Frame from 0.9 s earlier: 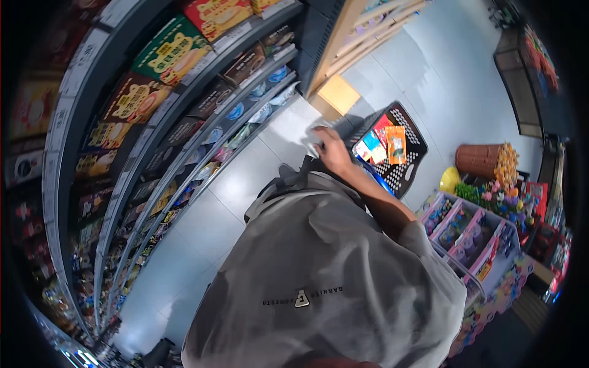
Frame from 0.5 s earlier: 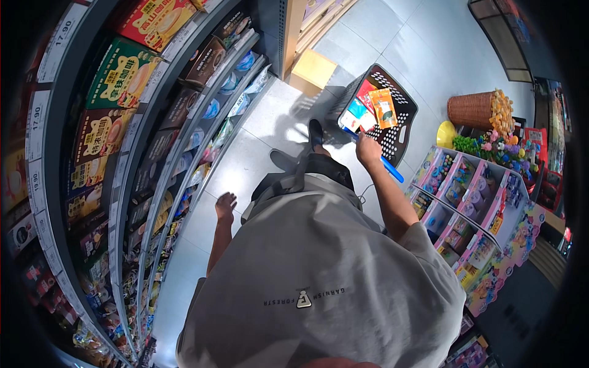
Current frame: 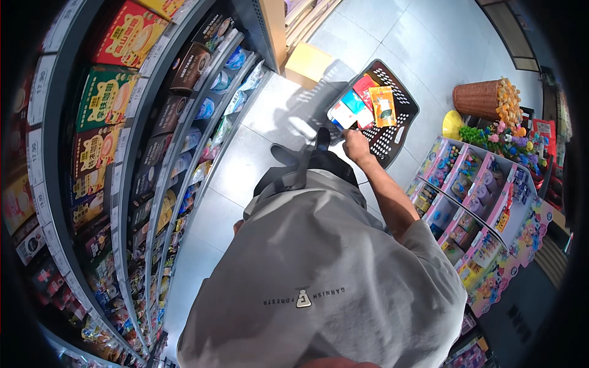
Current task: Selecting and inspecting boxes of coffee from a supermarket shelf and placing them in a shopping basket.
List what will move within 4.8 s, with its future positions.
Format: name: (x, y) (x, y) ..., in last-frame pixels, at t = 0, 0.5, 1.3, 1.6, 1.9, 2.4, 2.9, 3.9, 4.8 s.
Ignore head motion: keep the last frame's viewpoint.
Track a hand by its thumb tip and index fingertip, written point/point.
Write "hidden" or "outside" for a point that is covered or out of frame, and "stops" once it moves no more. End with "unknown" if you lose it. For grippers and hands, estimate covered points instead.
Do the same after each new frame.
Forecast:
yellow Nescafe coffee box: hidden (340, 116) (340, 116) (340, 116) (341, 119) (338, 123) (342, 124) (314, 107) (119, 176)
left hand: (246, 209)/(244, 207) (251, 192)/(251, 191) (250, 244)/(247, 246) (249, 257)/(245, 257) (246, 268)/(246, 265) (247, 265)/(248, 263) (256, 256)/(254, 255) (287, 141)/(283, 122) (144, 192)/(111, 182)
right hand: (348, 140)/(344, 137) (333, 144)/(334, 136) (345, 133)/(352, 128) (339, 130)/(345, 122) (342, 128)/(346, 122) (338, 131)/(344, 126) (344, 134)/(350, 131) (334, 123)/(328, 110) (154, 176)/(117, 151)

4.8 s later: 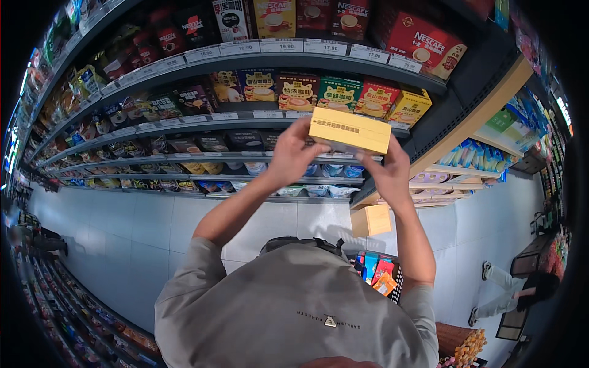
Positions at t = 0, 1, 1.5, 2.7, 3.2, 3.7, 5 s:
yellow Nescafe coffee box: (350, 132) (276, 8) (277, 17) (279, 18) (276, 17) (276, 17) hidden
left hand: (326, 150)/(323, 122) (249, 9)/outside (259, 11)/outside (256, 9)/outside (250, 5)/outside (292, 202)/(294, 197) (231, 296)/(228, 292)
right hand: (360, 157)/(368, 131) (307, 10)/outside (298, 16)/outside (302, 13)/outside (320, 30)/(337, 1) (397, 283)/(395, 283) (343, 286)/(348, 286)

